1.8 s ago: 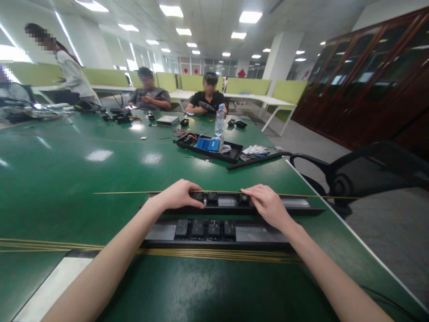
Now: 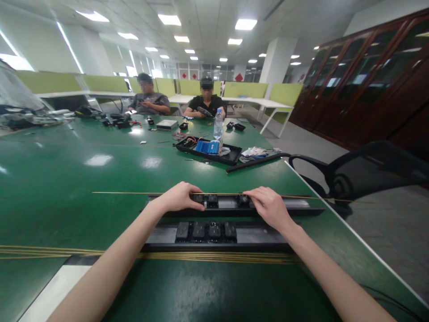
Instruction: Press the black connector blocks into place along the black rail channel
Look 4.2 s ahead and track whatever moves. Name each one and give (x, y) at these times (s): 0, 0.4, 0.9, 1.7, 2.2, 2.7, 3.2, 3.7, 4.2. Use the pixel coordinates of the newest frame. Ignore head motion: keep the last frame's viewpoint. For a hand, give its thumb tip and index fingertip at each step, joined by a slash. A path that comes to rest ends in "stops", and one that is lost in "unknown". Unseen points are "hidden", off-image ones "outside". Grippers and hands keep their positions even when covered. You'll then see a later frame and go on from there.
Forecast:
right hand: (252, 196)/(243, 195) (252, 195)/(244, 195) (254, 195)/(246, 195) (258, 195)/(255, 195) (264, 195)/(261, 196) (271, 195)/(268, 197) (276, 195)/(274, 198) (283, 196)/(281, 198) (289, 196)/(287, 197)

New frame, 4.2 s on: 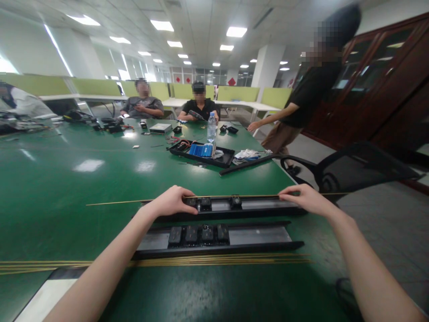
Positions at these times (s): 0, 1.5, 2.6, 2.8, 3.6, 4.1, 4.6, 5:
right hand: (279, 196)/(278, 198) (291, 196)/(297, 199) (244, 198)/(239, 197) (244, 197)/(239, 198) (247, 199)/(235, 195) stops

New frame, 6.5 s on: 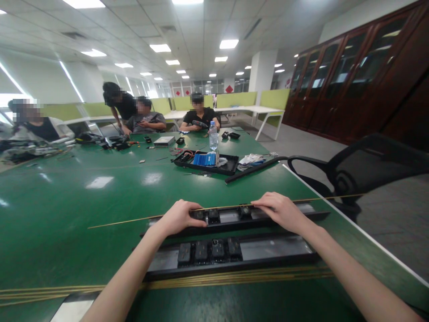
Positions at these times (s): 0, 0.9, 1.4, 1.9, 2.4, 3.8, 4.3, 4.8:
right hand: (260, 206)/(252, 205) (266, 204)/(261, 204) (269, 204)/(264, 205) (273, 203)/(269, 204) (277, 203)/(274, 205) (291, 202)/(289, 204) (297, 202)/(294, 203) (304, 200)/(301, 201)

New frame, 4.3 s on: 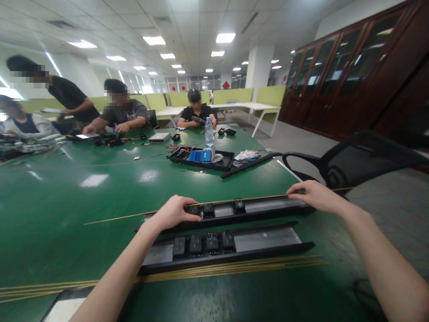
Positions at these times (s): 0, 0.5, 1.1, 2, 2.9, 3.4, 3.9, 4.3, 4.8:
right hand: (289, 195)/(287, 196) (297, 194)/(294, 195) (304, 193)/(302, 194) (304, 193)/(303, 193) (285, 196)/(285, 196) (285, 196)/(285, 196) (285, 196)/(283, 195) (272, 197)/(264, 192) (257, 199)/(244, 192)

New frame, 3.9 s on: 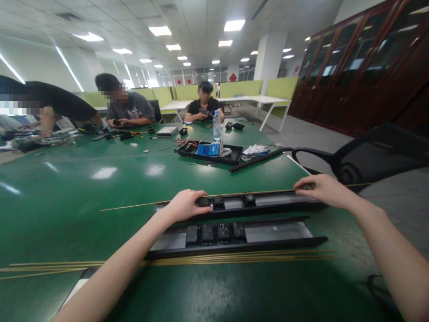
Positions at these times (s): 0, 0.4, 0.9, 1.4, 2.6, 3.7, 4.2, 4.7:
right hand: (297, 190)/(295, 189) (284, 191)/(276, 186) (268, 192)/(255, 185) (259, 196)/(247, 191) (258, 195)/(248, 192) (271, 191)/(266, 192) (278, 190)/(276, 192) (284, 190)/(281, 192)

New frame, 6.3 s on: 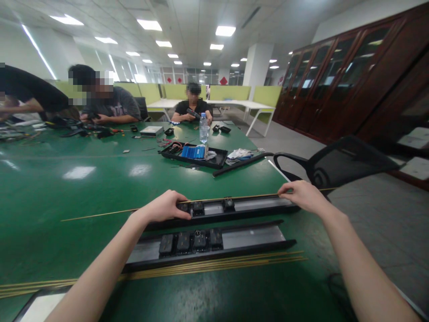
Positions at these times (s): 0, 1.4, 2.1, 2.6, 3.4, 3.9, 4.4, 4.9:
left hand: (191, 218)/(192, 209) (190, 218)/(191, 209) (190, 218)/(190, 210) (190, 218)/(191, 209) (190, 218)/(192, 208) (194, 216)/(187, 208) (196, 215)/(187, 205) (189, 214)/(179, 204)
right hand: (281, 194)/(279, 194) (288, 193)/(287, 194) (295, 193)/(292, 193) (285, 194)/(284, 195) (237, 202)/(227, 197) stops

